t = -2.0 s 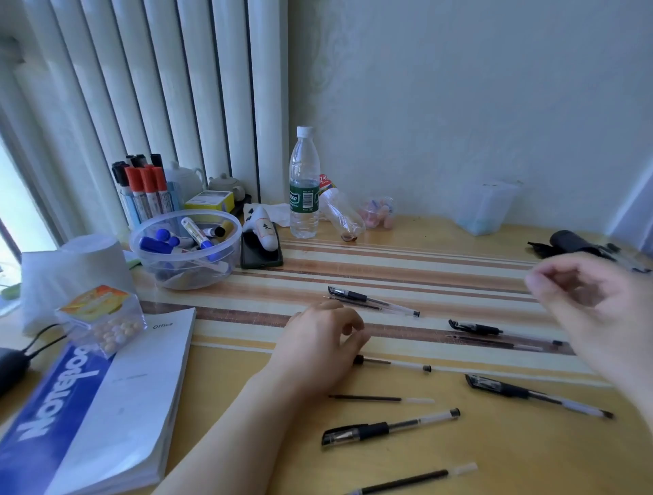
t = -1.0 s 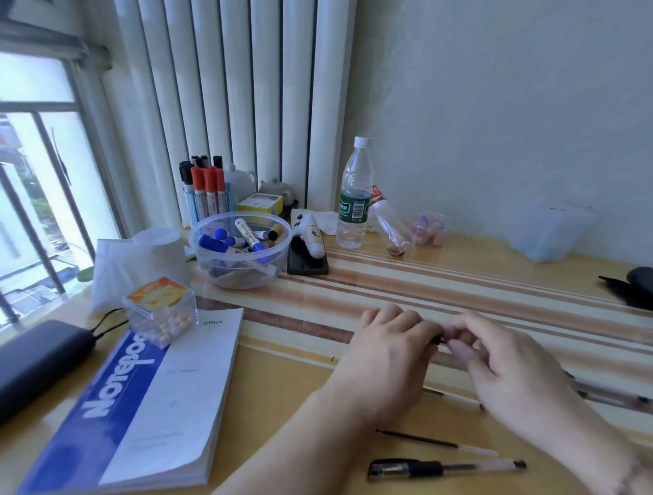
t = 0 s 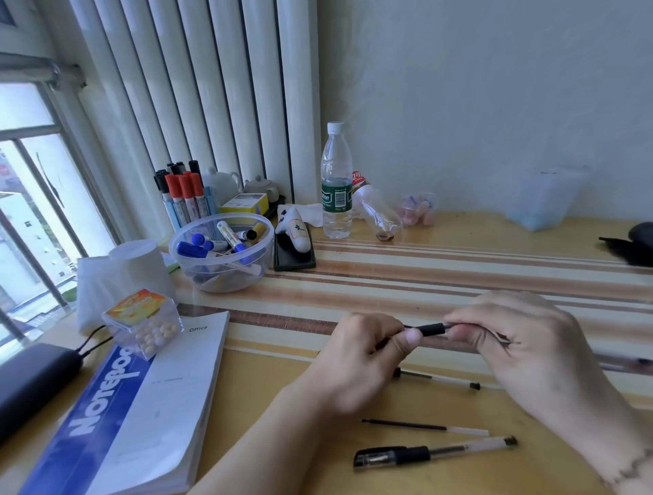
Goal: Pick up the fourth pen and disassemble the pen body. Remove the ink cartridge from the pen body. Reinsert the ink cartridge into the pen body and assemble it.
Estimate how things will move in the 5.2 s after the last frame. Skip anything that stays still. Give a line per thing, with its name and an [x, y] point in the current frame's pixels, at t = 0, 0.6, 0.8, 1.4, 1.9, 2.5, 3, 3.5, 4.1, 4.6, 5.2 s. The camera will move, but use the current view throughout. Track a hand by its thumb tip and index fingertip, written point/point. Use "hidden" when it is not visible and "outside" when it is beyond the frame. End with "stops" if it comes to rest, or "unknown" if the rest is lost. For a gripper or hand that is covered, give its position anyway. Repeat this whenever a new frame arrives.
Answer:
clear gel pen barrel with black grip: [454, 328] [438, 336] [433, 330] [440, 330] [443, 332] [536, 304] [468, 329] [454, 330] [473, 305] [472, 311] [513, 296]
black and clear pen cap: [393, 336] [383, 328] [380, 325] [371, 318] [373, 324] [342, 301] [322, 291] [323, 295] [323, 300] hidden hidden
thin black ink cartridge: hidden hidden hidden hidden hidden [435, 305] [427, 322] [408, 347] [438, 352] stops
thin black ink cartridge: [405, 324] [405, 324] [405, 324] [405, 324] [405, 324] [405, 324] [405, 324] [399, 327] [419, 294] [414, 307] [413, 291]
left hand: [422, 328]/[382, 362] [413, 314]/[380, 345] [403, 309]/[373, 345] [405, 302]/[368, 339] [410, 306]/[389, 348] [373, 284]/[368, 317] [353, 268]/[355, 291] [366, 289]/[368, 283] [362, 293]/[369, 285] [380, 309]/[385, 300] [369, 298]/[374, 297]
right hand: [450, 326]/[446, 323] [445, 332]/[435, 344] [440, 326]/[431, 330] [451, 319]/[434, 323] [440, 327]/[440, 335] [493, 301]/[485, 285] [473, 330]/[443, 324] [440, 330]/[442, 333] [484, 310]/[465, 305] [493, 323]/[471, 307] [496, 298]/[488, 294]

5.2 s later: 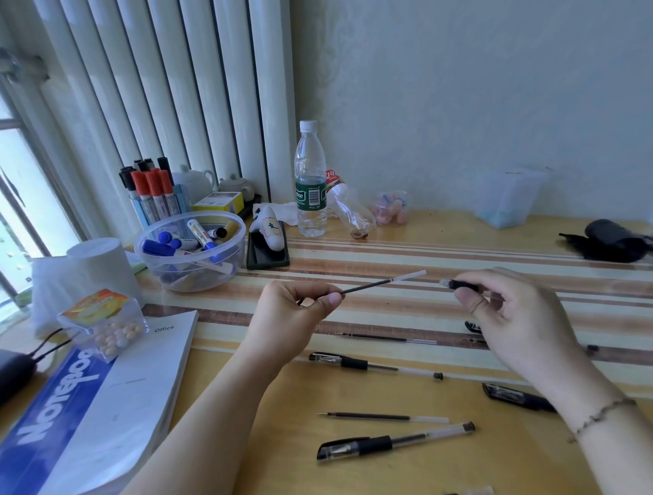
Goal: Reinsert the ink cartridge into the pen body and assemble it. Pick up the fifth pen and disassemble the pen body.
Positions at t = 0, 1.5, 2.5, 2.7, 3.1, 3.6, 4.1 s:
clear gel pen barrel with black grip: [471, 288] [410, 336] [408, 326] [422, 316] [424, 319] [415, 328] [398, 307]
black and clear pen cap: hidden hidden [343, 316] [354, 313] [361, 319] [370, 332] [345, 308]
left hand: [337, 293]/[342, 292] [387, 338]/[388, 308] [374, 323]/[378, 294] [346, 320]/[372, 296] [359, 323]/[385, 303] [370, 332]/[402, 312] [347, 312]/[368, 295]
right hand: [457, 291]/[450, 287] [410, 324]/[423, 348] [411, 322]/[416, 333] [423, 328]/[423, 318] [427, 332]/[427, 325] [415, 332]/[412, 326] [430, 310]/[430, 283]

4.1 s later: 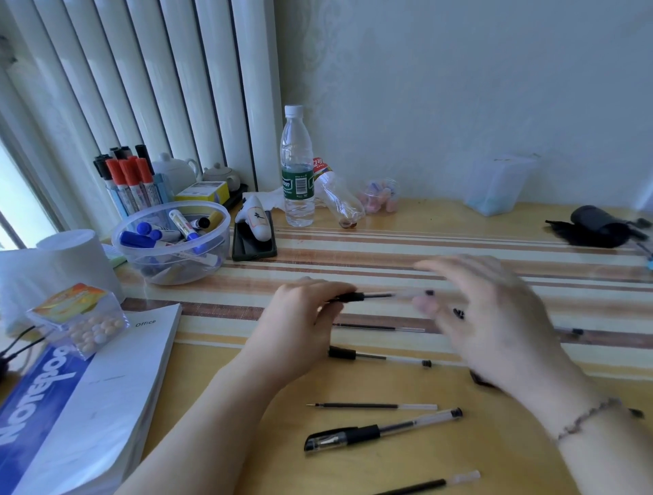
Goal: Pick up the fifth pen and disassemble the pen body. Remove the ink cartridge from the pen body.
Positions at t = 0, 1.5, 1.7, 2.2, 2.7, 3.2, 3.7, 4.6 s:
clear gel pen barrel with black grip: [386, 295] [393, 309] stops
clear gel pen barrel with black grip: [566, 331] [396, 326] [395, 329] [415, 320] [403, 312] [408, 315] [397, 303] [405, 309]
black and clear pen cap: [459, 313] [366, 326] [363, 330] [356, 320] [342, 308] [344, 311] [338, 308] [329, 302]
left hand: [335, 301]/[356, 284] [377, 326]/[389, 325] [382, 331]/[389, 327] [383, 319]/[375, 324] [361, 297]/[343, 331] [373, 299]/[344, 333] [354, 283]/[330, 327] [356, 282]/[342, 332]
right hand: [418, 298]/[418, 270] [395, 327]/[397, 346] [392, 331]/[399, 352] [417, 312]/[416, 335] [398, 313]/[398, 310] [402, 313]/[398, 327] [390, 310]/[393, 296] [411, 302]/[406, 310]

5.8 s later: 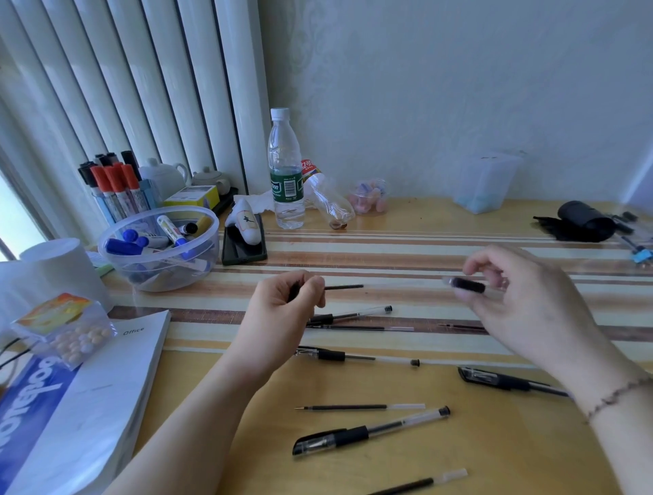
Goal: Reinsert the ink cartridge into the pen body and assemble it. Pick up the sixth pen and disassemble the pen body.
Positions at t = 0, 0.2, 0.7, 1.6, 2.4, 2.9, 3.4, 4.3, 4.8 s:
clear gel pen barrel with black grip: [482, 290] [430, 322] [510, 302] [463, 316] [474, 262] [473, 290] [457, 300] [407, 327] [401, 323]
black and clear pen cap: [295, 291] [319, 308] [313, 306] [324, 319] [302, 302] [295, 297] [316, 314] stops
thin black ink cartridge: [352, 287] [379, 311] [467, 312] hidden [525, 332] stops
thin black ink cartridge: [467, 327] [467, 327] [467, 327] [406, 316] [383, 294] [387, 280] [396, 305] hidden hidden
left hand: [321, 279]/[317, 313] [349, 296]/[339, 328] [351, 297]/[352, 315] [374, 326]/[379, 316] [346, 296]/[349, 305] [339, 290]/[344, 298] [359, 308]/[358, 318] [381, 312]/[378, 307] [372, 308]/[376, 312]
right hand: [453, 290]/[466, 277] [401, 326]/[398, 314] [488, 310]/[498, 319] [435, 328]/[428, 322] [459, 267]/[441, 262] [442, 277]/[426, 282] [421, 304]/[414, 305] [377, 325]/[353, 311] [380, 327]/[356, 302]

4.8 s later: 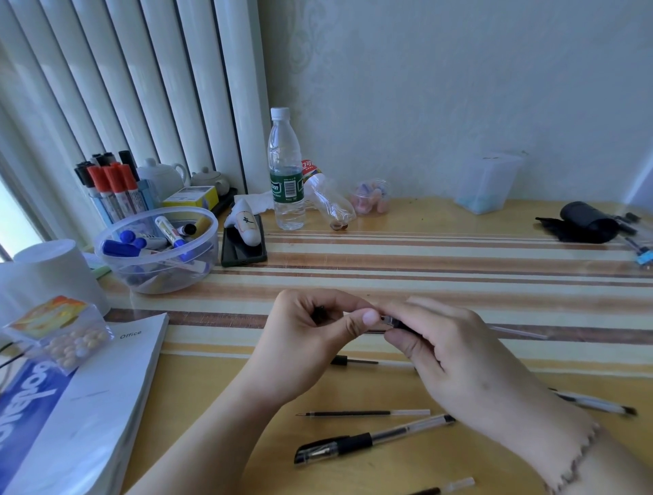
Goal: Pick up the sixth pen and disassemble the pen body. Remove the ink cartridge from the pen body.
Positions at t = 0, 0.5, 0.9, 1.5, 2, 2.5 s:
black and clear pen cap: [319, 314] [332, 328] [322, 319] [346, 329] [354, 337] [365, 332]
left hand: [376, 312]/[380, 315] [395, 337]/[387, 330] [379, 331]/[374, 326] [353, 332]/[379, 312] [350, 347]/[383, 302] [352, 363]/[390, 287]
right hand: [385, 332]/[359, 305] [391, 333]/[387, 331] [390, 327]/[396, 331] [397, 331]/[404, 334] [389, 340]/[396, 343] [390, 333]/[391, 336]

